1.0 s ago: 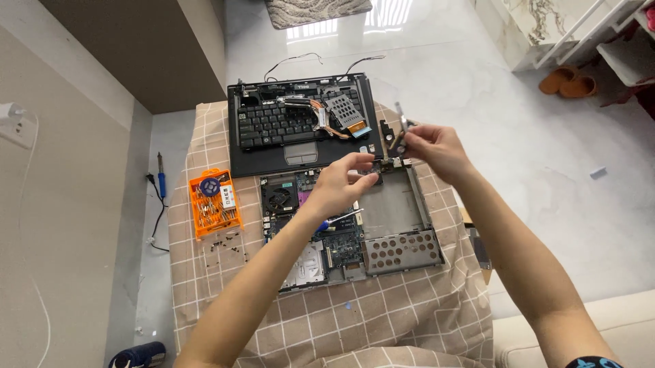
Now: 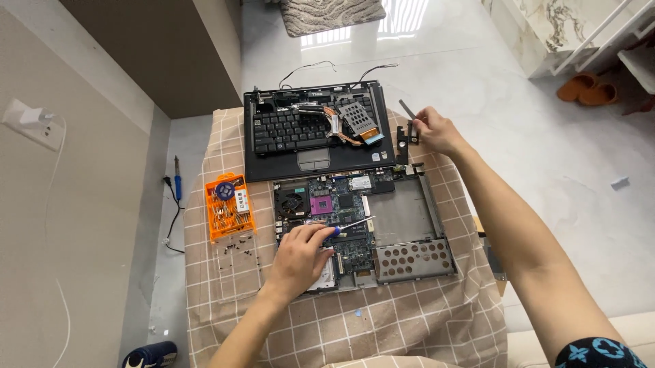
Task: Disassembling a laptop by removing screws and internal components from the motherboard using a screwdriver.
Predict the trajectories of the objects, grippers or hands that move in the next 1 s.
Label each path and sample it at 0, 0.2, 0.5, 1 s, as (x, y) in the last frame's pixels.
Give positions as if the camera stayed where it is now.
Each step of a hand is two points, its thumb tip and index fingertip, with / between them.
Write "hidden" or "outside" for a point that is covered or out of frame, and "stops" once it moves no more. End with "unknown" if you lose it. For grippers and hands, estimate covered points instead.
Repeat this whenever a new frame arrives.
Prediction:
metal laptop hinge bracket: (412, 121) (409, 121) (400, 124) (388, 152)
blue-handled screwdriver: (345, 227) (344, 228) (341, 229) (195, 204)
left hand: (332, 250)/(333, 231) (332, 251)/(333, 230) (333, 250)/(329, 226) (220, 197)/(216, 187)
right hand: (414, 123)/(417, 121) (406, 123)/(409, 120) (395, 132)/(398, 123) (275, 248)/(263, 208)

